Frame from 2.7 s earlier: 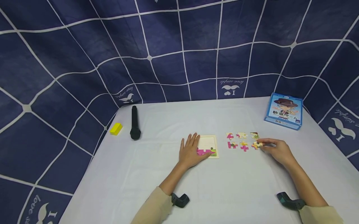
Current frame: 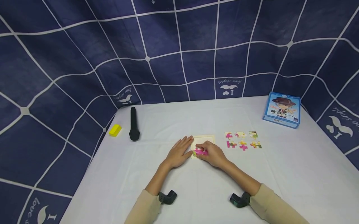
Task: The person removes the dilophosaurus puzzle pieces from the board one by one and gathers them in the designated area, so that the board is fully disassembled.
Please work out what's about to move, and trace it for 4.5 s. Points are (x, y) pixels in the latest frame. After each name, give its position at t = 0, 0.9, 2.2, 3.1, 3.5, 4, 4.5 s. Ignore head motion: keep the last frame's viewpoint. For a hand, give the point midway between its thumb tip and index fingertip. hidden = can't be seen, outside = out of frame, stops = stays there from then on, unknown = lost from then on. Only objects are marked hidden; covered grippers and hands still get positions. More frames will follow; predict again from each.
pink and green corner puzzle piece: (198, 152) (198, 151) (197, 151) (203, 149) (229, 151) (232, 155) (231, 155)
right hand: (195, 152) (195, 153) (196, 153) (202, 149) (228, 151) (232, 157) (232, 157)

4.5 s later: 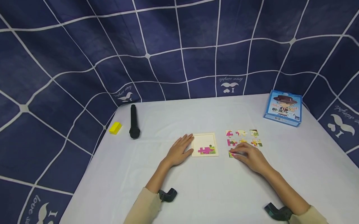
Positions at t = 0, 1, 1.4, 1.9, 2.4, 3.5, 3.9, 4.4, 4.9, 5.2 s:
mostly pink edge puzzle piece: (205, 151) (205, 151) (205, 151) (205, 151) (204, 150) (244, 153) stops
right hand: (232, 156) (206, 149) (205, 152) (205, 152) (205, 151) (249, 153) (250, 154) (250, 154) (235, 148) (219, 145)

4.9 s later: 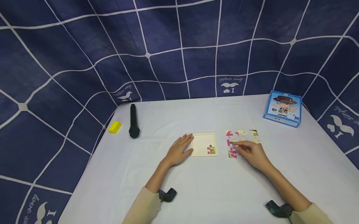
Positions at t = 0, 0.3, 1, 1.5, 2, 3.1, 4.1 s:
green, yellow and pink corner puzzle piece: (211, 150) (211, 150) (211, 149) (211, 149) (211, 149) (227, 145) (259, 153)
right hand: (235, 148) (219, 145) (209, 150) (209, 151) (209, 150) (226, 144) (261, 153)

